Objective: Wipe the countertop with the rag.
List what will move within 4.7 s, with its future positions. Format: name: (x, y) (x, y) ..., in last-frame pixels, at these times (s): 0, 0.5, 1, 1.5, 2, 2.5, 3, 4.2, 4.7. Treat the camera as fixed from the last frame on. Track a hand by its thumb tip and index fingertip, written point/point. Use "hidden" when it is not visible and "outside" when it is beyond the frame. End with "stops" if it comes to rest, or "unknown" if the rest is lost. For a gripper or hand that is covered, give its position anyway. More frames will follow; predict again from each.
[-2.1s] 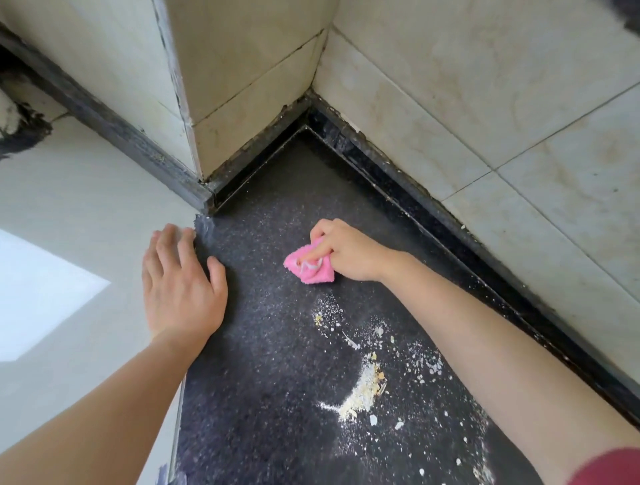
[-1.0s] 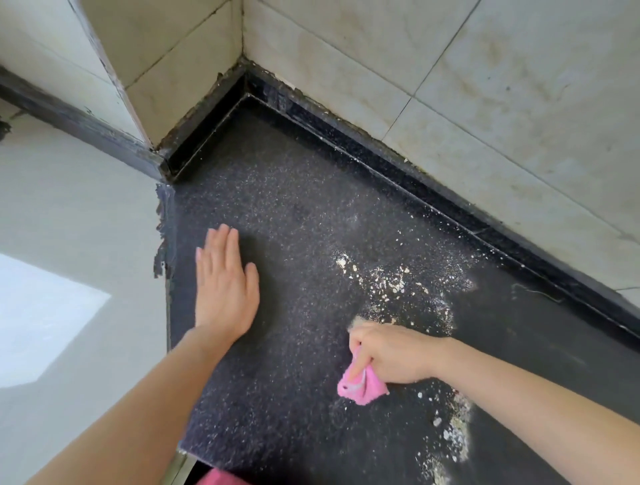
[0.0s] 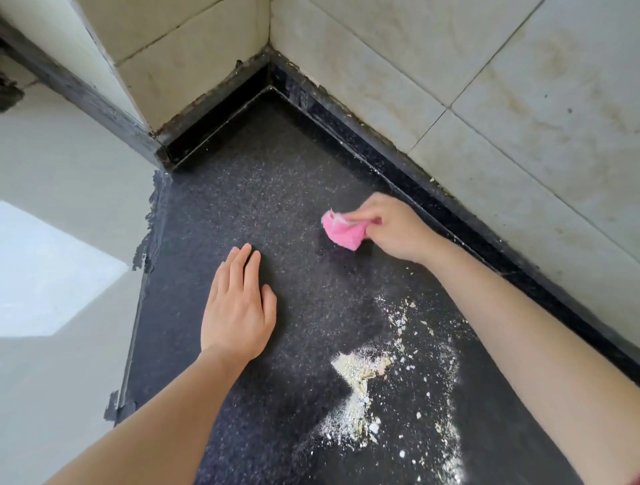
pink rag: (344, 230) (331, 161) (365, 186) (425, 219) (414, 220) (444, 233) (430, 241) (486, 299) (557, 312)
left hand: (264, 284)/(251, 256) (263, 283)/(250, 254) (264, 283)/(251, 254) (264, 284)/(250, 254) (265, 284)/(250, 254) (264, 285)/(250, 255) (264, 284)/(251, 254) (361, 272)/(361, 242) (366, 268)/(362, 240)
right hand: (366, 223)/(334, 215) (360, 160)/(351, 159) (392, 190)/(367, 178) (450, 228)/(434, 220) (436, 228)/(415, 207) (464, 243)/(450, 236) (449, 261)/(435, 233) (507, 319)/(480, 300) (539, 320)/(531, 313)

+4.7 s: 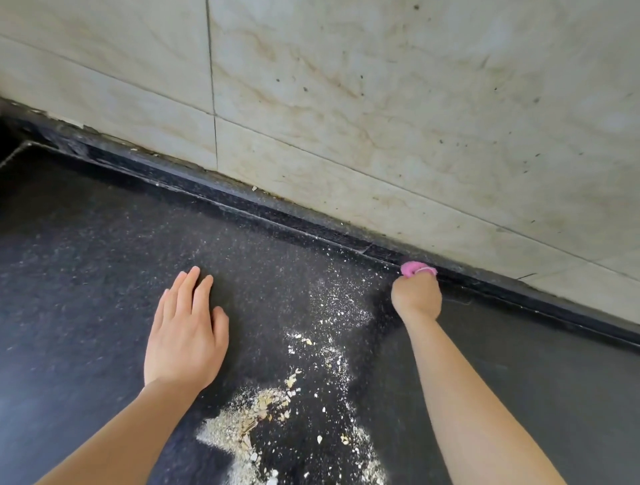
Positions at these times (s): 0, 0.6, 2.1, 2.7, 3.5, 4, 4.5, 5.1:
pink rag: (417, 269) (367, 276) (295, 256) (297, 292) (351, 261) (362, 290) (323, 380) (300, 356)
pile of pale crumbs: (260, 420) (260, 420) (260, 420) (260, 420) (260, 420) (260, 420) (268, 435) (272, 434)
right hand: (406, 282)/(400, 279) (383, 284)/(362, 269) (315, 260)/(299, 246) (311, 281)/(285, 270) (367, 263)/(345, 251) (377, 297)/(371, 313) (344, 379)/(319, 382) (310, 361)/(285, 350)

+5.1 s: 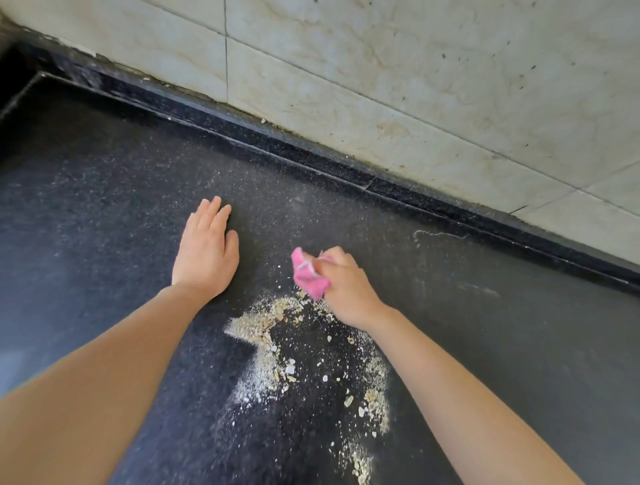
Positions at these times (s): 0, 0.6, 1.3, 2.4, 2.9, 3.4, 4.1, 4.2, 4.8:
pink rag: (310, 274) (303, 233) (260, 364) (350, 288) (408, 335) (324, 376) (348, 433) (380, 443) (346, 474)
pile of pale crumbs: (280, 340) (280, 340) (307, 397) (316, 411) (316, 411) (304, 410) (302, 414) (312, 411) (312, 411)
left hand: (229, 229)/(223, 203) (152, 379)/(130, 346) (153, 374)/(129, 337) (205, 392)/(163, 355) (211, 395)/(166, 355) (199, 433)/(172, 377) (190, 465)/(171, 400) stops
right hand: (319, 278)/(297, 269) (297, 231)/(291, 236) (288, 347)/(246, 369) (359, 295)/(353, 298) (405, 330)/(400, 335) (330, 382)/(314, 388) (340, 424)/(335, 419) (374, 430)/(362, 425) outside/(340, 470)

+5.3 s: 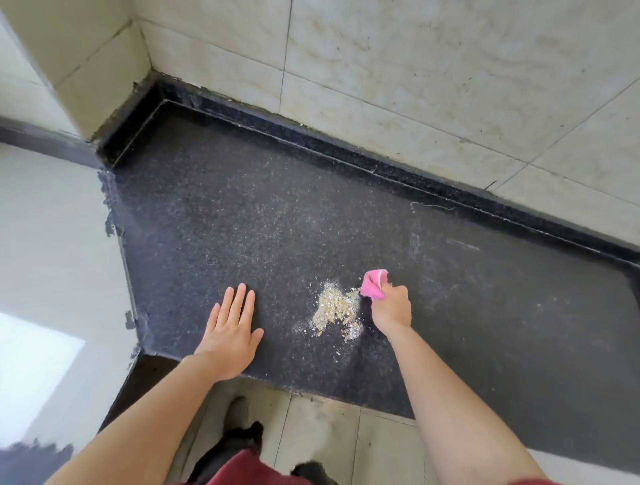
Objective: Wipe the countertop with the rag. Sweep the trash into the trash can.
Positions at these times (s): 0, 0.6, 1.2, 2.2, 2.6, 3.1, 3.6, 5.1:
pink rag: (374, 284) (340, 395) outside outside outside hidden outside (351, 293)
left hand: (261, 322)/(248, 288) outside/(242, 483) outside outside outside unknown
right hand: (379, 284)/(379, 285) (351, 408)/(326, 389) outside outside outside unknown

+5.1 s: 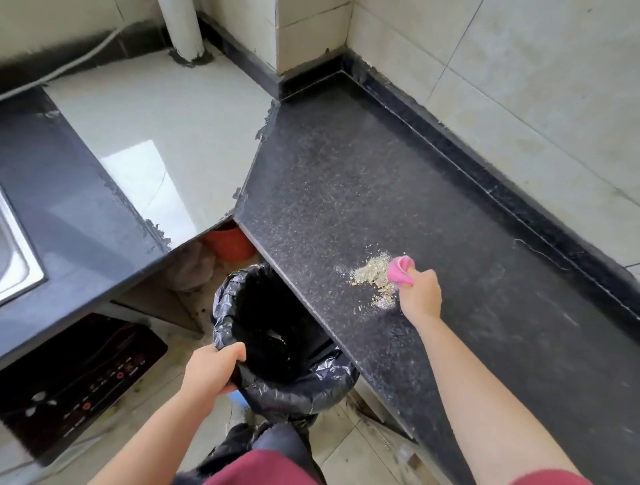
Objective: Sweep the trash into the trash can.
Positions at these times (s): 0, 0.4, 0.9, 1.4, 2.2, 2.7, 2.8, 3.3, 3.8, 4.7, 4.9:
pink rag: (401, 271) (328, 313) (417, 243) (313, 295) (294, 284) (375, 303) (330, 323) outside outside outside outside
trash can with black liner: (282, 342) (283, 350) (286, 343) (285, 340) (272, 336) (278, 359) (272, 364) outside outside outside outside
pile of pale crumbs: (376, 276) (345, 293) (358, 276) (306, 320) (268, 353) (270, 371) (269, 378) outside outside outside outside
left hand: (242, 357)/(237, 358) (247, 361)/(240, 361) (246, 353)/(241, 355) (248, 349)/(242, 351) (235, 348)/(233, 349) (241, 372)/(238, 374) (238, 382)/(237, 384) outside outside outside outside
right hand: (407, 270)/(411, 271) (334, 315)/(324, 322) (420, 236)/(422, 245) (322, 307)/(310, 279) (305, 295)/(291, 270) (382, 314)/(384, 283) (340, 333)/(329, 302) outside outside outside outside

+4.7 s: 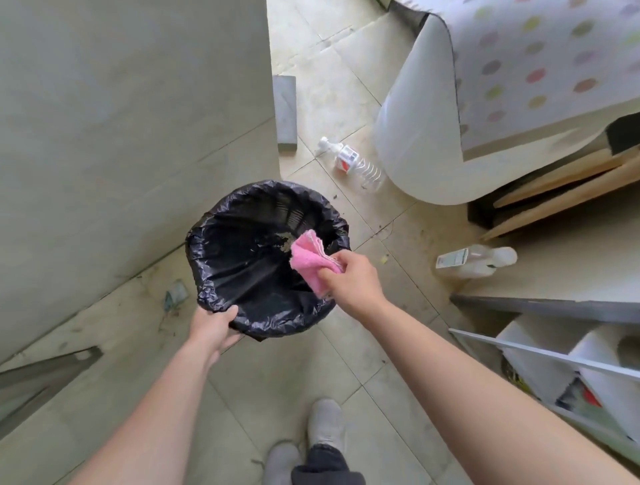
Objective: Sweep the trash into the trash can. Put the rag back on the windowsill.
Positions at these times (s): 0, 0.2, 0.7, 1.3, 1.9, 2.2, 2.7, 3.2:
pink rag: (313, 260) (314, 263) (588, 448) hidden hidden hidden hidden hidden
left hand: (237, 310)/(230, 297) (238, 308)/(221, 309) (416, 384)/(425, 404) unknown
right hand: (326, 273)/(326, 274) (329, 281)/(328, 280) outside unknown

